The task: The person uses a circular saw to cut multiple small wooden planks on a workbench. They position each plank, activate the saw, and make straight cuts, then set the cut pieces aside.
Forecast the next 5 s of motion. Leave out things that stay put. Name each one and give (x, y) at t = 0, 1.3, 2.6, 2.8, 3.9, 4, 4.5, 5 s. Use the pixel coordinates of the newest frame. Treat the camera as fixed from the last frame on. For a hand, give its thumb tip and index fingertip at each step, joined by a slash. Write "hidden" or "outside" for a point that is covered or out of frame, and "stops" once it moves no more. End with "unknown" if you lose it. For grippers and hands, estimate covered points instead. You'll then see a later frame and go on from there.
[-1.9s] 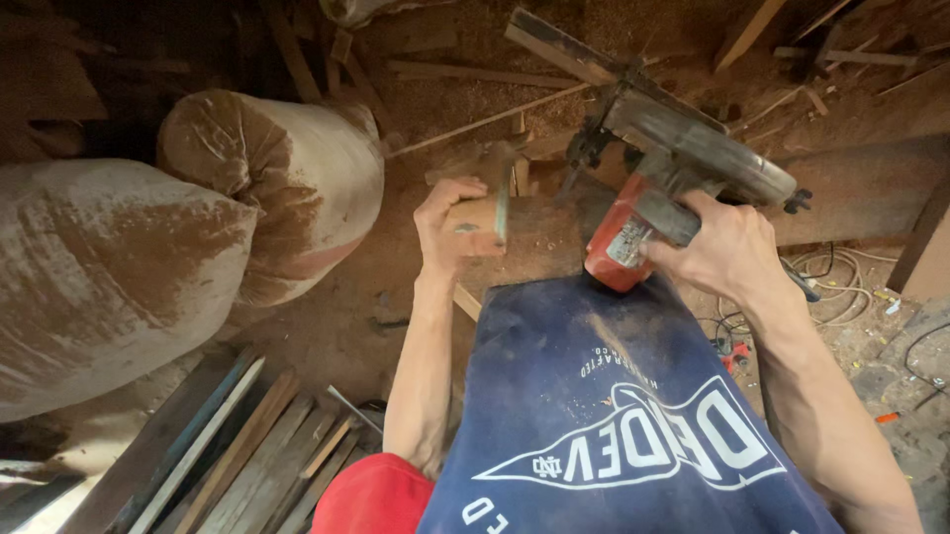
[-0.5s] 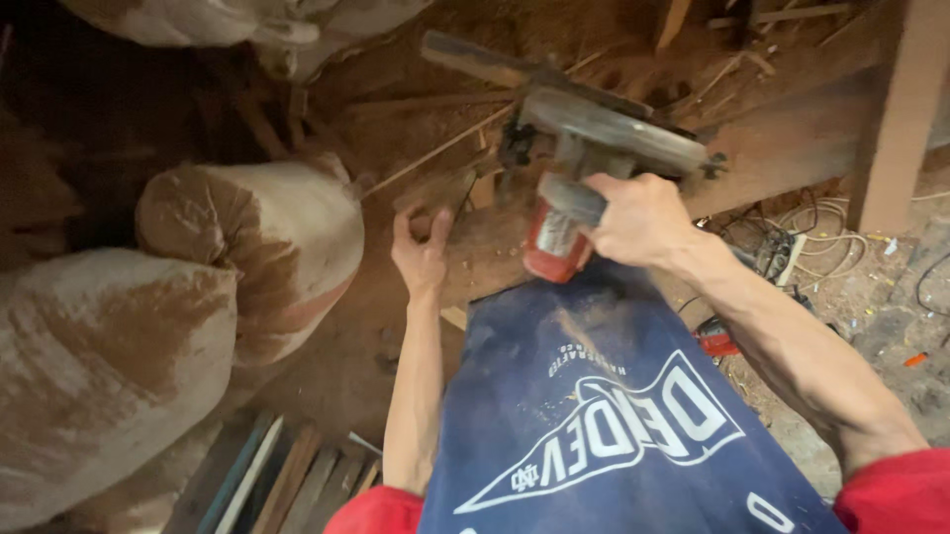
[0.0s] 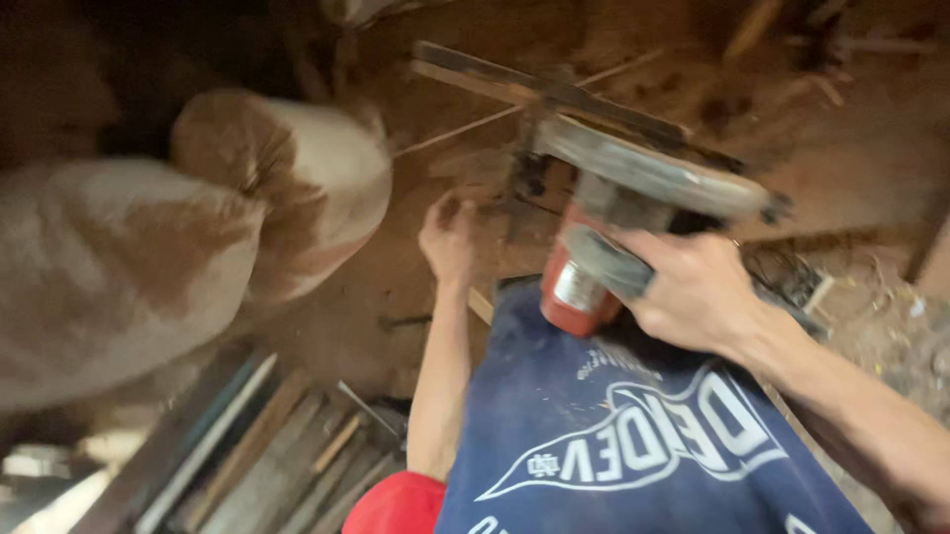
red and silver circular saw: (623, 200) (537, 234) (526, 231) (526, 231) (515, 229) (518, 231) (524, 228) (526, 232)
short wooden plank with green edge: (472, 208) (438, 221) hidden hidden hidden hidden hidden hidden
left hand: (466, 204)/(454, 192) (462, 241)/(456, 237) (467, 250)/(462, 239) (470, 250)/(462, 241) (457, 242)/(454, 236) (459, 242)/(456, 234) (468, 248)/(459, 238) (472, 244)/(461, 229)
right hand: (631, 284)/(608, 232) (539, 343)/(526, 308) (510, 341)/(505, 313) (511, 343)/(506, 315) (503, 337)/(496, 308) (505, 338)/(500, 311) (513, 336)/(508, 308) (505, 337)/(502, 309)

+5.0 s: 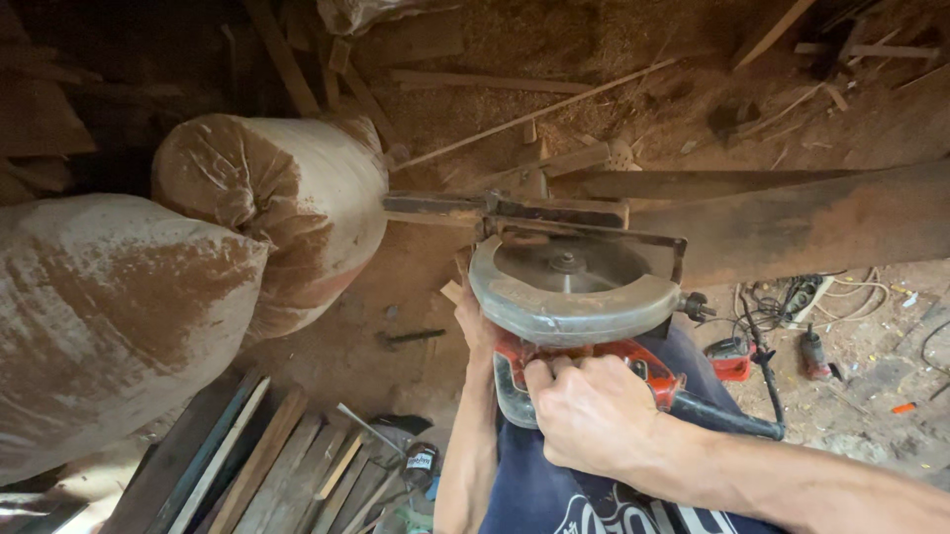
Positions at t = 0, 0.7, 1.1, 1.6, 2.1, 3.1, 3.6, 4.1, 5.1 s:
red and silver circular saw: (573, 303) (568, 301) (562, 299) (577, 314) (719, 245) (698, 219) (705, 224) (709, 232) (712, 236)
short wooden plank with green edge: hidden hidden hidden (477, 313) (512, 234) (502, 258) (522, 242) (515, 226) (526, 233)
left hand: (492, 283)/(477, 264) (488, 284)/(472, 261) (480, 283)/(474, 271) (461, 301)/(465, 284) (517, 259)/(508, 220) (472, 276)/(454, 236) (501, 237)/(493, 231) (487, 231)/(492, 229) (512, 228)/(503, 224)
right hand: (558, 415)/(552, 384) (554, 412)/(549, 383) (553, 406)/(545, 376) (622, 436)/(566, 380) (734, 328)/(733, 287) (700, 284)/(708, 246) (695, 289)/(708, 243) (698, 293)/(708, 254) (703, 295)/(708, 257)

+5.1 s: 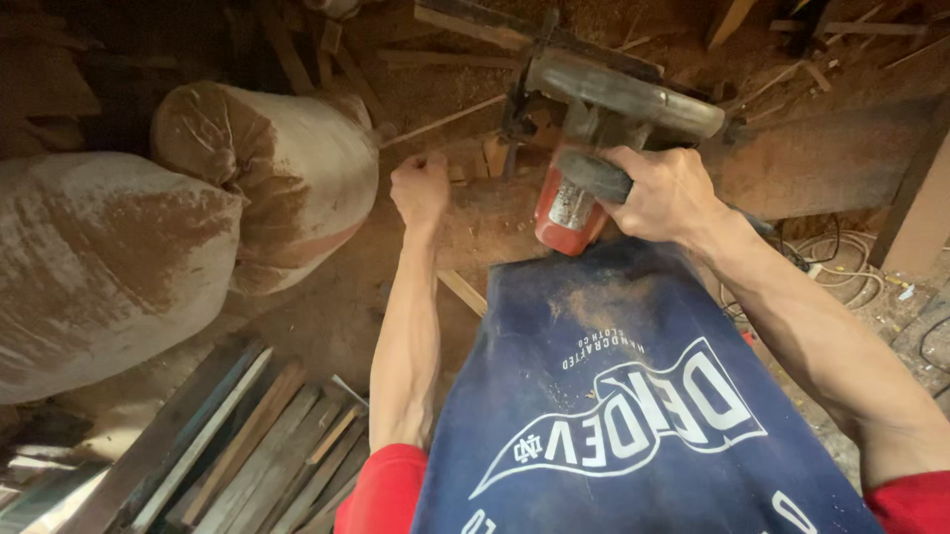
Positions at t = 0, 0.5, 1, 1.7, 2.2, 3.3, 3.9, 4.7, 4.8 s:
red and silver circular saw: (601, 133) (599, 134) (530, 185) (489, 175) (485, 177) (472, 175) stops
short wooden plank with green edge: (453, 166) (450, 176) (420, 162) (399, 188) hidden hidden hidden hidden hidden
left hand: (435, 157)/(433, 160) (425, 164)/(430, 158) (410, 180)/(405, 167) (437, 214)/(424, 216) (427, 215)/(418, 214) (443, 227)/(433, 224) (437, 224)/(432, 221) (429, 215)/(419, 212) (431, 215)/(420, 209)
right hand: (602, 197)/(600, 155) (595, 199)/(596, 150) (558, 276)/(517, 221) (498, 287)/(485, 253) (490, 283)/(475, 253) (456, 281)/(452, 256) (452, 281)/(450, 257) (461, 281)/(454, 254) (463, 282)/(456, 255)

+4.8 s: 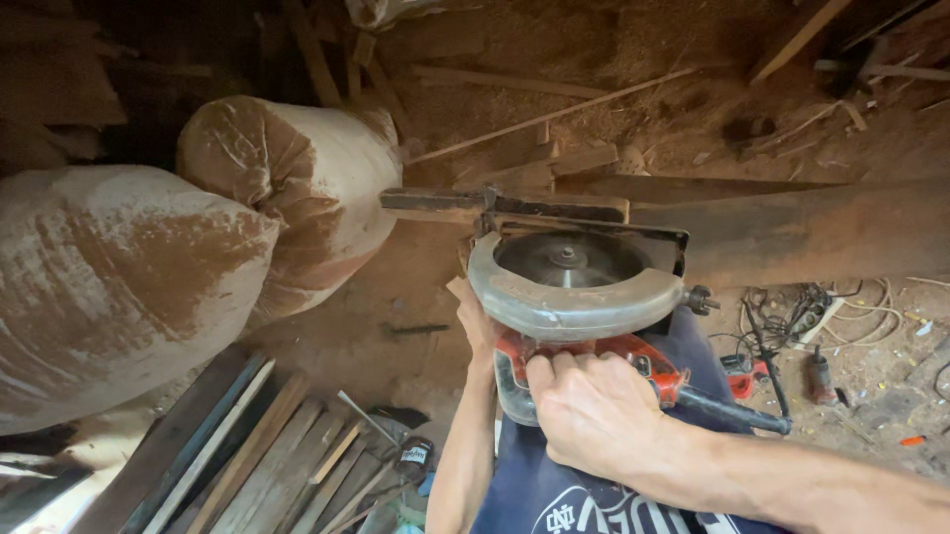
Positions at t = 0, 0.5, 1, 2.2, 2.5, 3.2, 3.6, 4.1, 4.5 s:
red and silver circular saw: (573, 297) (568, 295) (569, 297) (562, 292) (578, 306) (717, 244) (700, 218) (683, 221) (658, 210)
short wooden plank with green edge: hidden hidden hidden hidden hidden (534, 233) (523, 233) (447, 247) (496, 217)
left hand: (494, 283)/(480, 272) (495, 283)/(481, 268) (496, 286)/(482, 271) (484, 291)/(466, 281) (477, 297)/(469, 288) (524, 251)/(500, 219) (500, 248)/(499, 221) (387, 337)/(389, 338) (480, 309)/(481, 307)
right hand: (560, 412)/(553, 383) (561, 408)/(549, 373) (556, 409)/(547, 374) (571, 400)/(556, 368) (604, 416)/(569, 372) (707, 315)/(712, 275) (697, 281)/(679, 240) (684, 274)/(676, 232) (671, 260)/(678, 222)

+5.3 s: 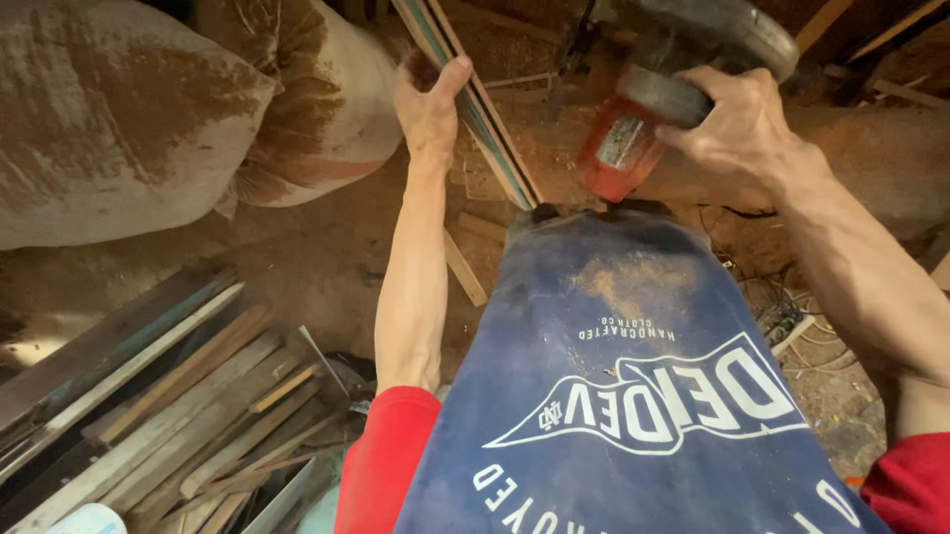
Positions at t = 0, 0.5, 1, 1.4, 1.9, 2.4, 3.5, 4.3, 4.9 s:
red and silver circular saw: (675, 74) (662, 65) (697, 68) (682, 68) (673, 55) (671, 56) (674, 48) (554, 65) (558, 68)
short wooden plank with green edge: (472, 101) (402, 56) (372, 44) (439, 36) (491, 61) (494, 64) (507, 55) (450, 107) (444, 97)
left hand: (463, 63)/(436, 41) (447, 77)/(384, 39) (443, 62)/(369, 27) (508, 52)/(448, 14) (512, 69)/(472, 48) (514, 76)/(473, 51) (512, 79)/(469, 39) (463, 116)/(467, 107) (463, 115)/(459, 127)
right hand: (663, 130)/(678, 82) (660, 120)/(666, 75) (689, 131)/(703, 85) (669, 129)/(685, 89) (665, 122)/(680, 82) (663, 125)/(676, 81) (655, 112)/(668, 65) (547, 161)/(523, 112) (553, 161)/(540, 129)

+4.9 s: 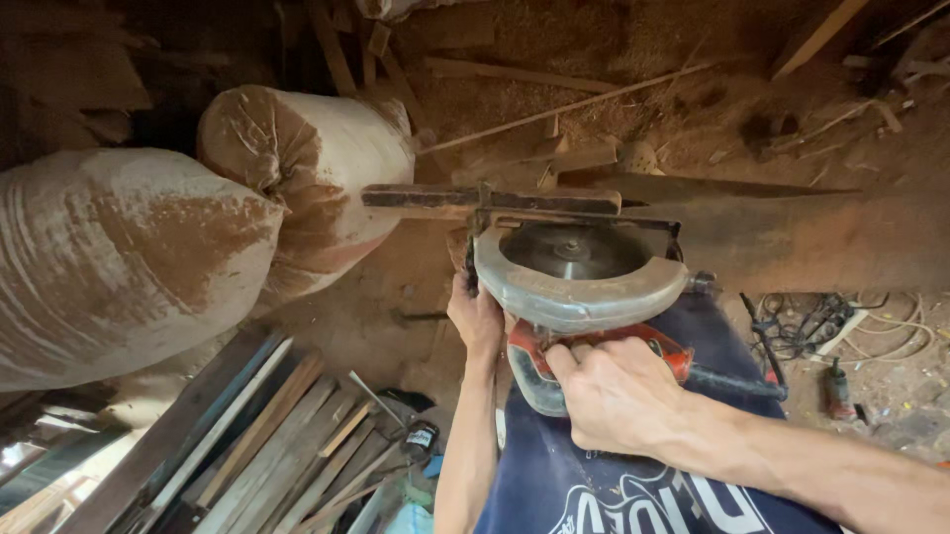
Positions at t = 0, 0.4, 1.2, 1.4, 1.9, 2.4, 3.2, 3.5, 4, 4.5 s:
red and silver circular saw: (576, 289) (571, 285) (548, 281) (546, 282) (536, 287) (611, 309) (703, 229) (698, 236) stops
short wooden plank with green edge: (463, 249) hidden hidden hidden hidden (463, 241) (536, 217) (539, 223) (536, 240) (532, 240)
left hand: (484, 268)/(481, 270) (480, 269)/(474, 270) (470, 271)/(468, 270) (471, 271)/(466, 271) (462, 270)/(465, 272) (460, 256)/(438, 226) (521, 259)/(524, 226) (527, 242)/(531, 211) (498, 252)/(497, 229) (509, 239)/(499, 230)
right hand: (584, 397)/(567, 359) (581, 396)/(566, 358) (554, 389)/(540, 352) (554, 391)/(536, 350) (538, 386)/(529, 353) (641, 405)/(609, 354) (695, 291)/(703, 257) stops

